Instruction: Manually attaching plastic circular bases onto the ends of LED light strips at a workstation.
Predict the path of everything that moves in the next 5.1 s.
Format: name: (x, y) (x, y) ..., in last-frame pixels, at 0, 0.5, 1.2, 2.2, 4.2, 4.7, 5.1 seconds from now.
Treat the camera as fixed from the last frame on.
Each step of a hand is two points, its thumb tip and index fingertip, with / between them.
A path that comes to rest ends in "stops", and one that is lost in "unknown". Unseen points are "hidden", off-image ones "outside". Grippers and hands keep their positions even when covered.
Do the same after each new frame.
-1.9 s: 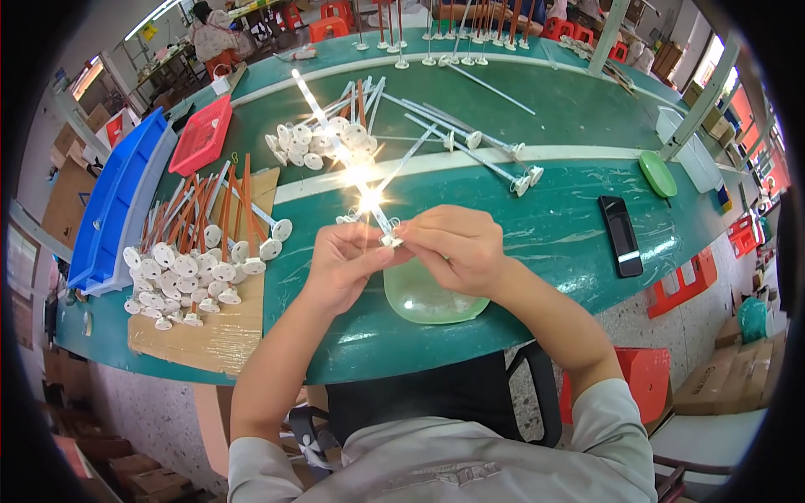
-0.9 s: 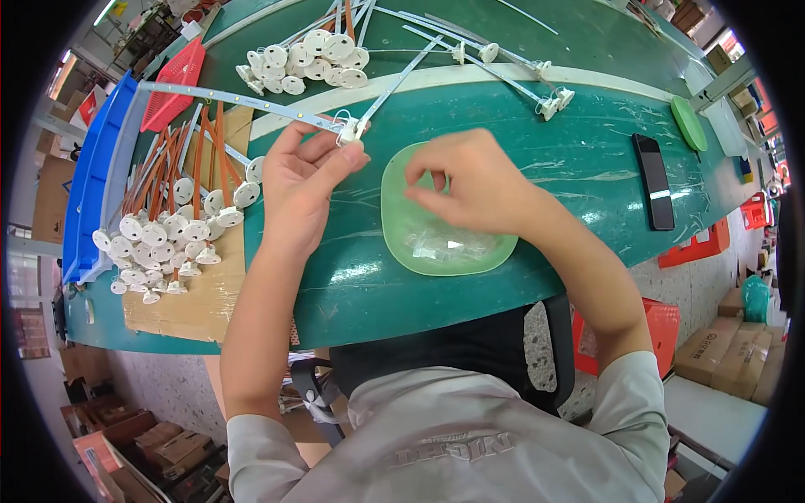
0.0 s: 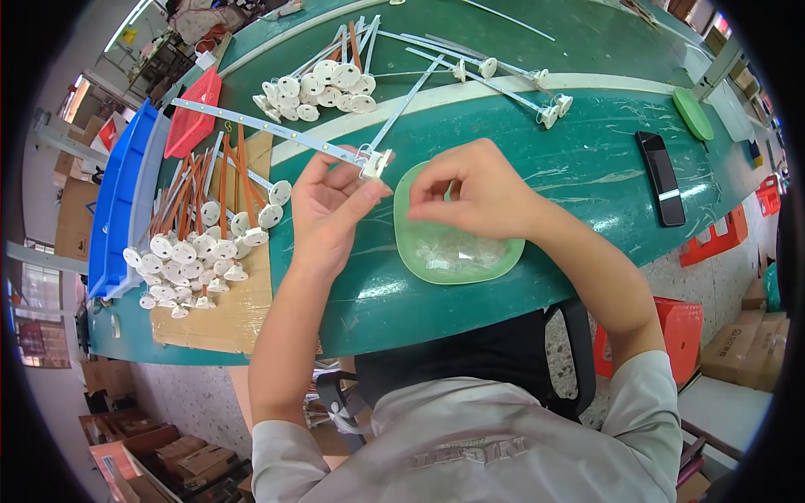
LED strip with round white base: (283, 131) (287, 196) (297, 166) (240, 118) hidden hidden hidden
LED strip with round white base: (421, 72) (421, 72) (421, 72) (421, 72) (589, 144) (398, 32) (363, 61)
left hand: (376, 188)/(356, 148) (385, 211)/(357, 156) (375, 222)/(367, 170) (355, 170)/(344, 136) (391, 183)/(379, 165) (398, 211)/(391, 180) (400, 214)/(410, 180)
right hand: (423, 216)/(421, 204) (412, 191)/(411, 182) (409, 219)/(403, 209) (421, 175)/(422, 170) (637, 180)/(646, 176) (380, 161)/(392, 168) (394, 184)/(398, 183)

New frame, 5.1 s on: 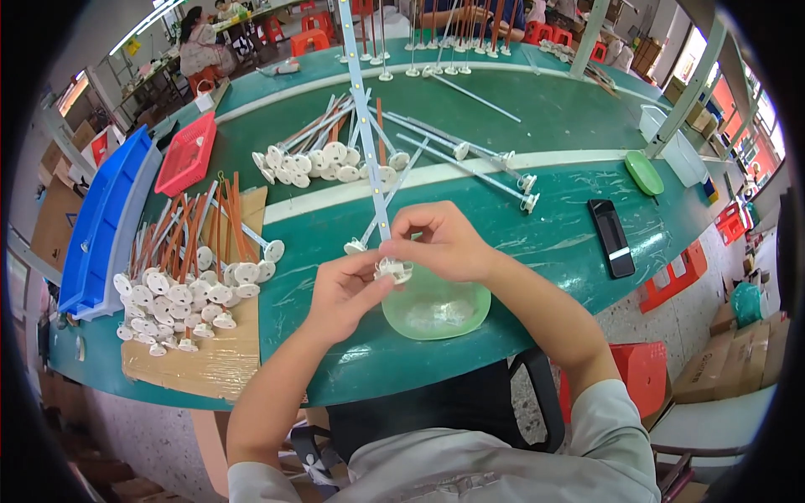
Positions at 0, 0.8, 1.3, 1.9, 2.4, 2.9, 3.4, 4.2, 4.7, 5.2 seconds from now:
LED strip with round white base: (367, 145) (328, 173) (327, 186) (318, 189) (293, 197) (298, 200) (288, 215) (293, 267) (293, 257) (296, 250)
left hand: (389, 280)/(397, 251) (375, 270)/(382, 240) (361, 265)/(379, 246) (362, 262)/(371, 234) (363, 253)/(359, 227) (368, 258)/(363, 232) (357, 258)/(342, 210) (353, 277)/(339, 223) (353, 297)/(350, 240) (366, 280)/(357, 236)
right hand: (386, 254)/(388, 254) (393, 264)/(387, 253) (391, 264)/(381, 254) (393, 249)/(382, 243) (432, 302)/(418, 285) (417, 291)/(401, 288) (400, 265)/(393, 259) (381, 271)/(375, 260) (379, 286)/(379, 278) (385, 273)/(384, 269)

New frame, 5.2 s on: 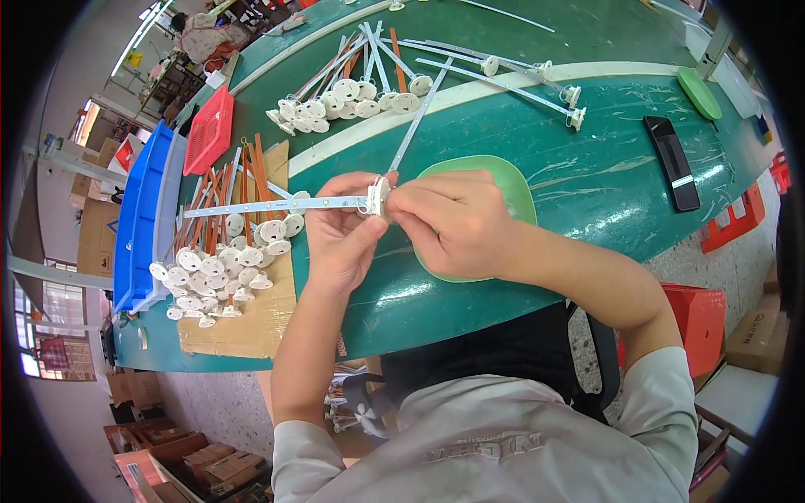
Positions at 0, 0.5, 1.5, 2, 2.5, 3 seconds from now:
LED strip with round white base: (287, 204) (277, 184) (180, 181) (222, 193) hidden hidden
left hand: (380, 222)/(368, 173) (382, 234)/(383, 190) (242, 251)/(222, 251) (262, 241)/(240, 247) (320, 176)/(295, 190) (390, 200)/(380, 211)
right hand: (402, 211)/(397, 207) (398, 231)/(389, 222) (395, 217)/(402, 214) (399, 202)/(414, 201) (590, 177)/(561, 216) (607, 64)/(576, 89)

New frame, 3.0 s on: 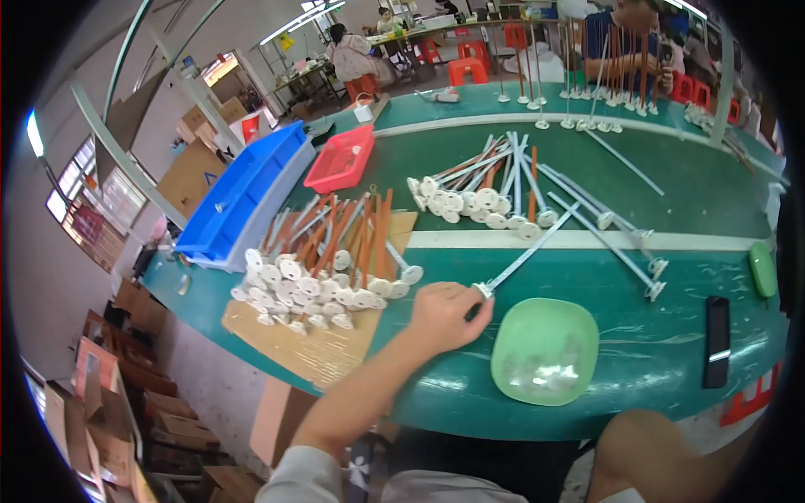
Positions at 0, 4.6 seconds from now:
left hand: (489, 299)/(478, 305) (477, 296)/(464, 295)

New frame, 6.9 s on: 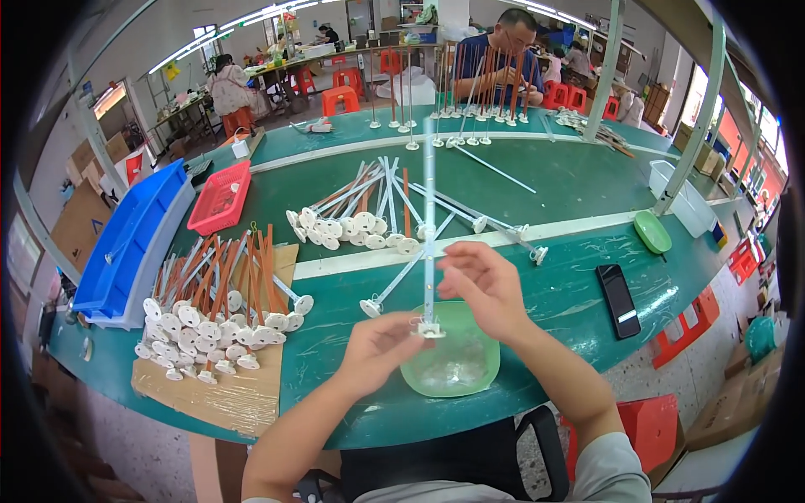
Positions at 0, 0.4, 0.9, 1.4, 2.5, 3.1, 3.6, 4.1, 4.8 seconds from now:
LED strip with round white base: (429, 233) (399, 236) (404, 239) (371, 225) (356, 234) (328, 237) (371, 240) (382, 235) (404, 239)
left hand: (418, 340)/(427, 319) (412, 341)/(419, 310) (379, 326)/(382, 302) (374, 318)/(379, 299) (389, 331)/(382, 299) (376, 326)/(368, 301) (404, 347)/(406, 312) (409, 349)/(417, 315) (413, 358)/(426, 329)
right hand: (444, 274)/(442, 266) (431, 332)/(438, 325) (423, 333)/(425, 320) (418, 334)/(424, 329) (427, 366)/(420, 366) (423, 345)/(420, 340) (434, 318)/(427, 308) (445, 306)/(439, 296) (429, 314)/(424, 294)

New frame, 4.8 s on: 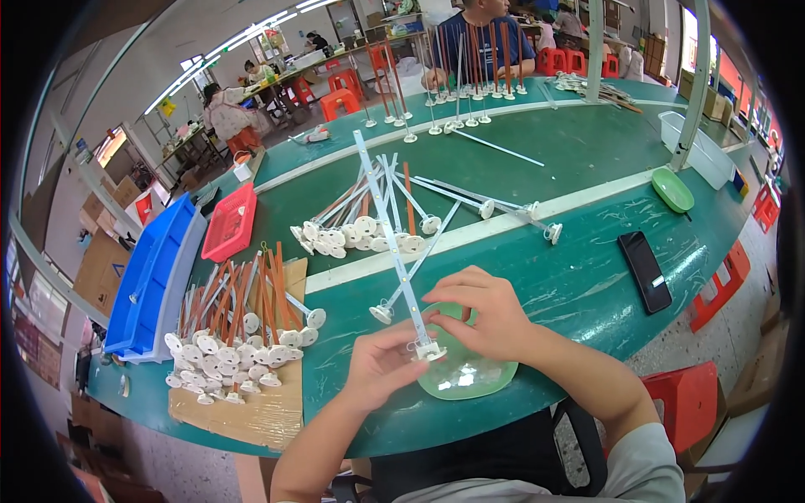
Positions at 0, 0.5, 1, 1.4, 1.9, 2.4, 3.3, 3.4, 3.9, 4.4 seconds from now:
LED strip with round white base: (392, 245) (377, 244) (320, 267) (322, 337) (322, 330) (326, 335) (325, 269) (321, 272) (224, 304) (231, 312)
left hand: (423, 364)/(434, 332) (415, 349)/(421, 318) (410, 347)/(401, 307) (405, 361)/(395, 310) (414, 360)/(404, 316) (411, 364)/(402, 318) (424, 357)/(429, 314) (421, 356)/(426, 315) (267, 327)/(253, 328) (270, 342)/(247, 345)
right hand: (437, 316)/(428, 297) (441, 317)/(436, 311) (445, 319)/(444, 314) (434, 343)/(434, 338) (442, 350)/(431, 338) (436, 351)/(429, 346) (432, 349)/(428, 345) (430, 348)/(425, 344) (433, 344)/(438, 347) (450, 317)/(468, 329)

